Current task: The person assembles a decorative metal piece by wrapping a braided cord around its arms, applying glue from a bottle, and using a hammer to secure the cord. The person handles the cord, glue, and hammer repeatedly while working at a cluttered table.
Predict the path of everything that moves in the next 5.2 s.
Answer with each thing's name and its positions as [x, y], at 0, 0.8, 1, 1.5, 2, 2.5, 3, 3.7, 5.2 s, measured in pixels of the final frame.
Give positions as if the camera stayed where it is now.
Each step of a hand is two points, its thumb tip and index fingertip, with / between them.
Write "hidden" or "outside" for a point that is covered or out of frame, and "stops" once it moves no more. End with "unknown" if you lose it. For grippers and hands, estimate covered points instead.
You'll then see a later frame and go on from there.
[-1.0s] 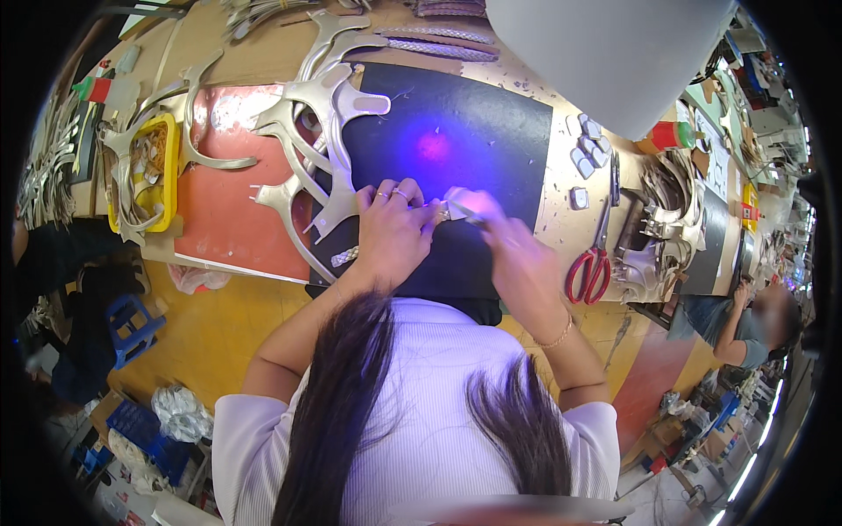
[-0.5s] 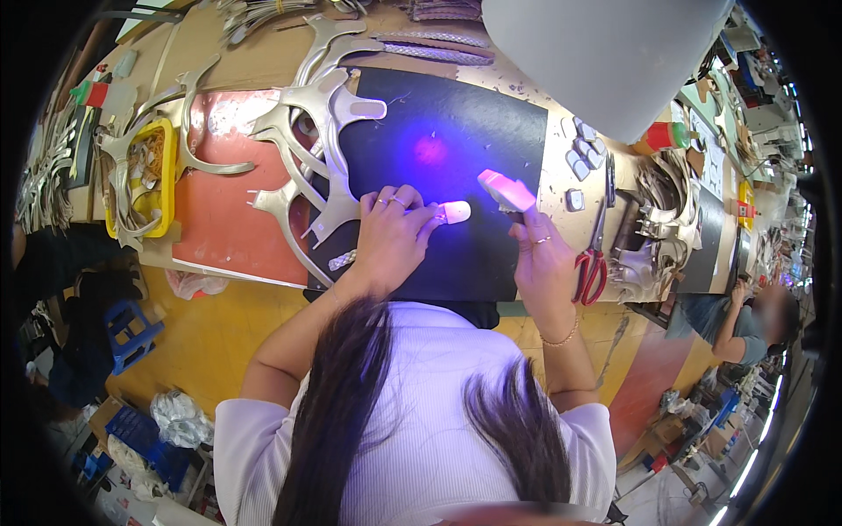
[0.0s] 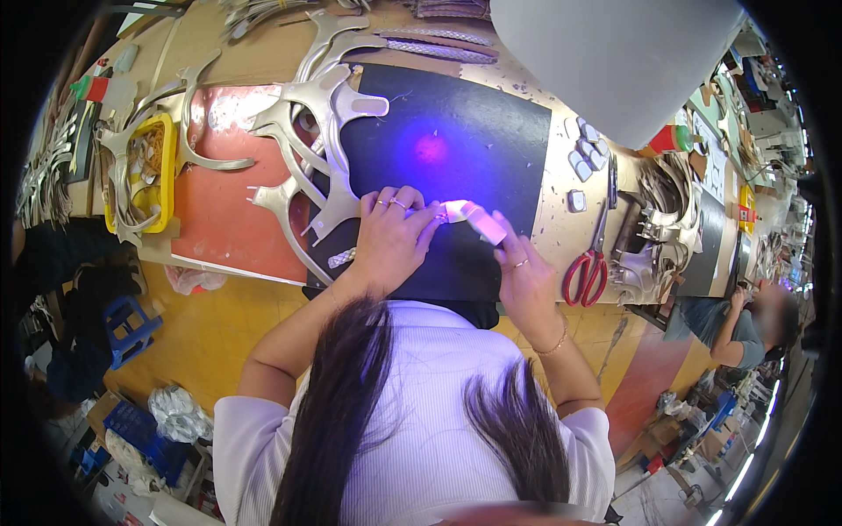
hammer with wooden handle: [492, 231] [531, 190] stops
left hand: [434, 224]/[437, 207] [439, 225]/[442, 210] [438, 226]/[443, 208] [440, 229]/[442, 211] [439, 229]/[441, 208] [441, 227]/[442, 209] [442, 220]/[445, 209] [442, 223]/[445, 212] [454, 221]/[458, 212]
right hand: [498, 247]/[499, 209] [454, 219]/[462, 200] [454, 220]/[464, 206] [458, 221]/[469, 201] [456, 224]/[470, 215] [466, 215]/[470, 206] [464, 214]/[468, 205] [462, 214]/[469, 210] [470, 237]/[481, 231]

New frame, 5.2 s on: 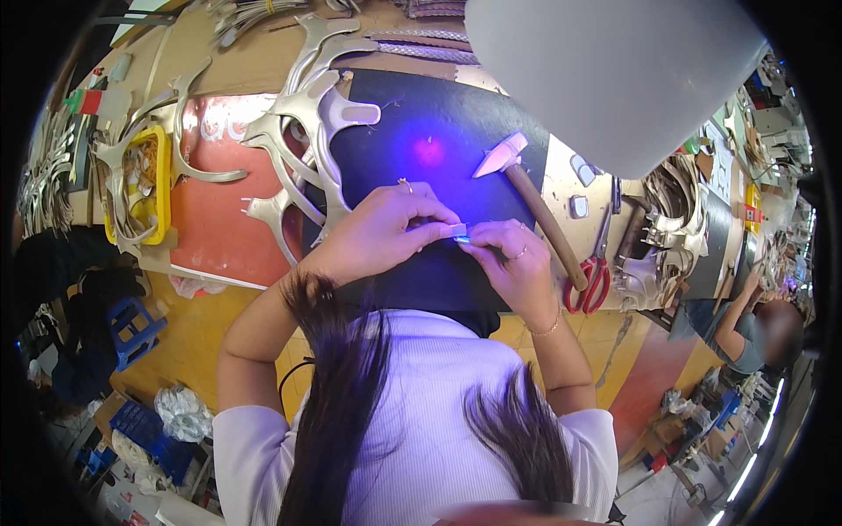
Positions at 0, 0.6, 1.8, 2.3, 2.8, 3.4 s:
gold branching decorative piece: [337, 217] [335, 217] [333, 225] [331, 231] [425, 235] [432, 235]
left hand: [449, 232]/[454, 223] [444, 242]/[456, 228] [437, 252]/[459, 238] [445, 259]/[452, 248] [459, 209]/[457, 209] [461, 213]/[462, 208]
right hand: [467, 247]/[478, 241] [466, 253]/[483, 247] [461, 249]/[475, 244] [461, 248]/[466, 243] [469, 220]/[464, 217] [477, 216]/[467, 213]

